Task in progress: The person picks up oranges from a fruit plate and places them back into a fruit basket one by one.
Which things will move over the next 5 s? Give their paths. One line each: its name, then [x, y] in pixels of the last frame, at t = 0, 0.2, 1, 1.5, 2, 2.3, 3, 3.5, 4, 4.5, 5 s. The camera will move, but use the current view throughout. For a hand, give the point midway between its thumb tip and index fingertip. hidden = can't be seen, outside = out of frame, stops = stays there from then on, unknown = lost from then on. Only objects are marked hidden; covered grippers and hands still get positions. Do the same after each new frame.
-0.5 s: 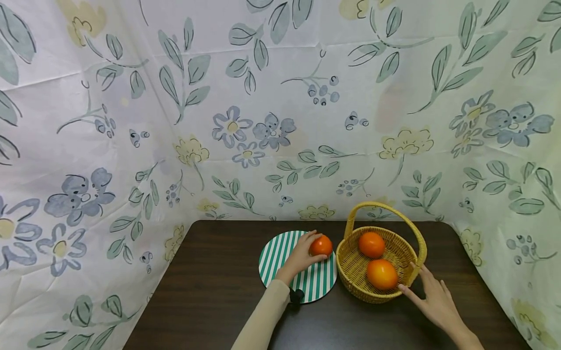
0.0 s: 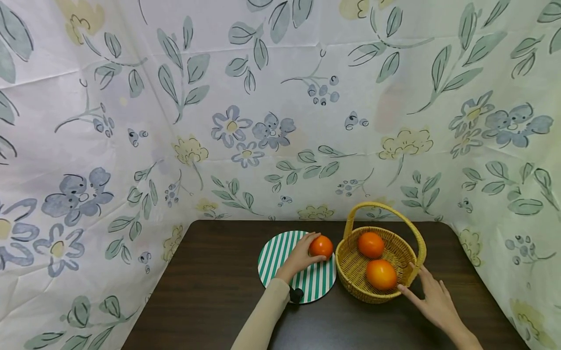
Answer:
orange: [321, 247] [321, 247] [322, 249] [322, 248] [322, 247] [323, 245] [329, 244] [337, 246] [342, 249] [347, 252] [350, 256]
left hand: [324, 246] [324, 246] [325, 247] [326, 247] [326, 245] [327, 244] [333, 242] [340, 244] [345, 248] [350, 252] [353, 255]

